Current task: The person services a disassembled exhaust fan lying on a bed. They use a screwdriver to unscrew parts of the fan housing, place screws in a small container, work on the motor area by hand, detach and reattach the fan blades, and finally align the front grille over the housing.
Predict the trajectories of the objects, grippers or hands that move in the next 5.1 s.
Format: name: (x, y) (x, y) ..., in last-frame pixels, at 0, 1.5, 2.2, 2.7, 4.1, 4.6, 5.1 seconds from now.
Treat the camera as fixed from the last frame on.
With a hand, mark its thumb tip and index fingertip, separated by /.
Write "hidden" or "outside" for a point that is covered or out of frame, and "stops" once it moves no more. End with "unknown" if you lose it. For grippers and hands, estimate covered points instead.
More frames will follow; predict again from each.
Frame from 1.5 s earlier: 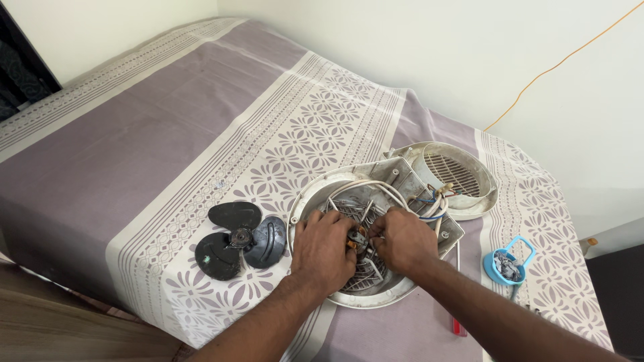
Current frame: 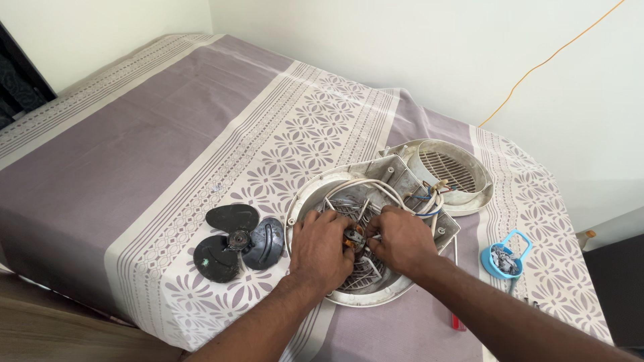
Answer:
left hand: (348, 255)/(350, 226) (348, 253)/(349, 226) (348, 254)/(351, 228) (347, 256)/(352, 230) (344, 258)/(349, 230) (345, 254)/(349, 226) (365, 237)/(363, 215)
right hand: (373, 245)/(372, 239) (372, 247)/(370, 237) (374, 247)/(372, 241) (371, 245)/(372, 240) (370, 247)/(370, 241) (372, 247)/(370, 239) (417, 211)/(414, 199)

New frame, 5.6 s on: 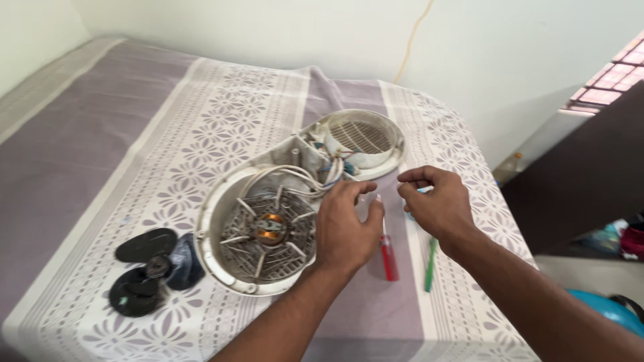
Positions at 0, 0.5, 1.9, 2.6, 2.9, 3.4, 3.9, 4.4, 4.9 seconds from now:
red-handled screwdriver: (386, 244) (382, 241) (399, 182) (293, 169) (290, 167) (320, 141) (307, 170) (303, 181) (302, 183)
left hand: (378, 203)/(372, 188) (382, 233)/(377, 218) (392, 190)/(381, 182) (295, 177)/(289, 165) (292, 173)/(288, 168) (289, 197)/(283, 185) (291, 232)/(298, 203) (296, 232)/(305, 205) (295, 233)/(303, 207)
right hand: (401, 189)/(400, 182) (412, 224)/(410, 221) (401, 211)/(401, 207) (311, 194)/(309, 188) (319, 180)/(316, 173) (334, 123)/(337, 110) (318, 157)/(316, 144) (310, 169)/(310, 158) (309, 172)/(308, 161)

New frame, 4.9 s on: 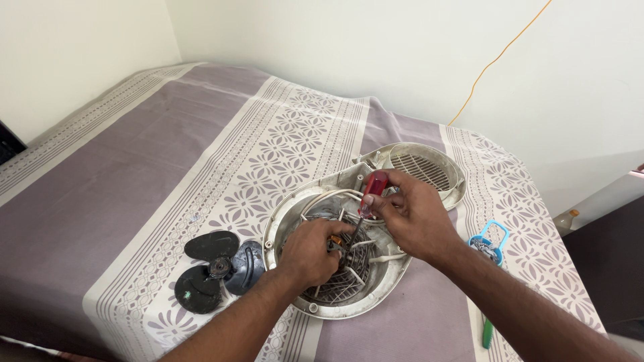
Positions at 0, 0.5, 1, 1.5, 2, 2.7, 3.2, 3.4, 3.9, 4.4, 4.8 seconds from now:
red-handled screwdriver: (364, 209) (363, 210) (362, 212) (362, 212) (362, 213) (364, 217) (358, 220) stops
left hand: (339, 255)/(350, 231) (338, 257)/(349, 233) (338, 256)/(349, 232) (338, 257)/(349, 233) (336, 255)/(349, 234) (361, 233)/(354, 225) (362, 233)/(354, 223) (357, 232)/(356, 217) (356, 237)/(351, 227) stops
right hand: (368, 199)/(366, 187) (366, 198)/(366, 185) (366, 201)/(364, 187) (366, 201)/(365, 185) (359, 209)/(377, 198) (363, 210)/(385, 208) (366, 202)/(359, 186) (362, 197)/(386, 195) (352, 177)/(390, 201) (371, 208)/(352, 180) (359, 210)/(375, 198)

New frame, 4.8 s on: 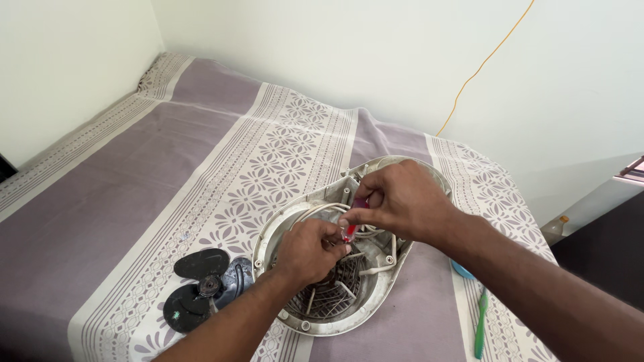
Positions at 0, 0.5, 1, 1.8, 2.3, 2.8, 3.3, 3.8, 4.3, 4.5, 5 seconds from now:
left hand: (348, 252)/(341, 243) (352, 245)/(344, 239) (351, 247)/(344, 240) (348, 249)/(341, 240) (345, 245)/(340, 240) (343, 249)/(339, 244) (348, 249)/(341, 240) (344, 246)/(338, 239) (348, 248)/(341, 239) (348, 248)/(342, 237) (356, 245)/(349, 225)
right hand: (348, 223)/(364, 211) (336, 193)/(374, 213) (358, 210)/(340, 175) (331, 201)/(367, 212) (341, 204)/(357, 205) (358, 214)/(336, 195) (336, 200)/(368, 222) (343, 205)/(355, 181) (362, 217)/(341, 197) (352, 217)/(359, 201) (343, 200)/(374, 218)

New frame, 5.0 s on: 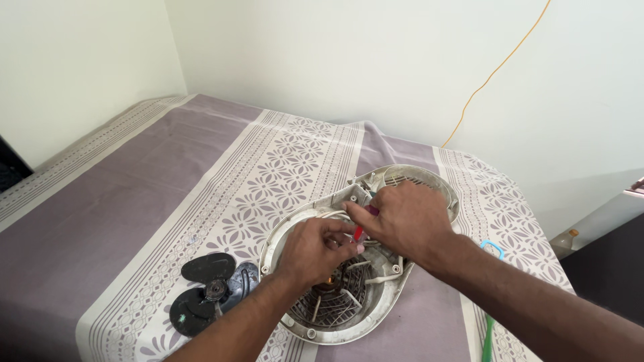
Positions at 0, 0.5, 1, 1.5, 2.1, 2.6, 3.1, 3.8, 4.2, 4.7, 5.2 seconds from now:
left hand: (362, 253)/(355, 233) (358, 251)/(354, 237) (358, 254)/(349, 231) (358, 253)/(347, 236) (359, 253)/(350, 239) (356, 256)/(347, 234) (360, 254)/(354, 240) (358, 253)/(352, 236) (347, 260)/(338, 240) (346, 262)/(345, 237) (360, 250)/(355, 231)
right hand: (350, 208)/(380, 226) (376, 221)/(360, 181) (357, 219)/(375, 209) (339, 211)/(372, 231) (369, 228)/(342, 201) (351, 224)/(378, 224) (351, 211)/(376, 229) (372, 224)/(351, 207) (352, 221)/(358, 204) (348, 212)/(371, 230) (353, 224)/(367, 210)

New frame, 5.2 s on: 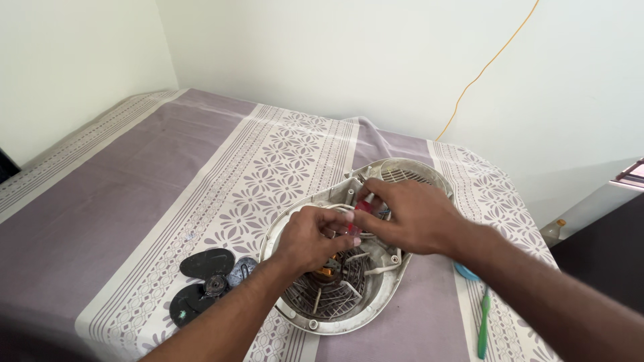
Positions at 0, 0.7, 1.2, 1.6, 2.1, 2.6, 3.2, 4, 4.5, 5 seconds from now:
left hand: (358, 243)/(352, 225) (333, 252)/(340, 227) (342, 251)/(342, 224) (356, 247)/(346, 234) (345, 257)/(346, 229) (328, 277)/(336, 244) (361, 256)/(350, 235) (327, 288)/(333, 256) (329, 285)/(335, 257) (332, 284)/(336, 256)
right hand: (351, 217)/(364, 204) (352, 220)/(358, 199) (342, 210)/(370, 219) (339, 211)/(370, 224) (361, 219)/(351, 203) (355, 211)/(382, 215) (347, 209)/(370, 228) (366, 226)/(360, 210) (353, 222)/(372, 208) (338, 217)/(368, 219)

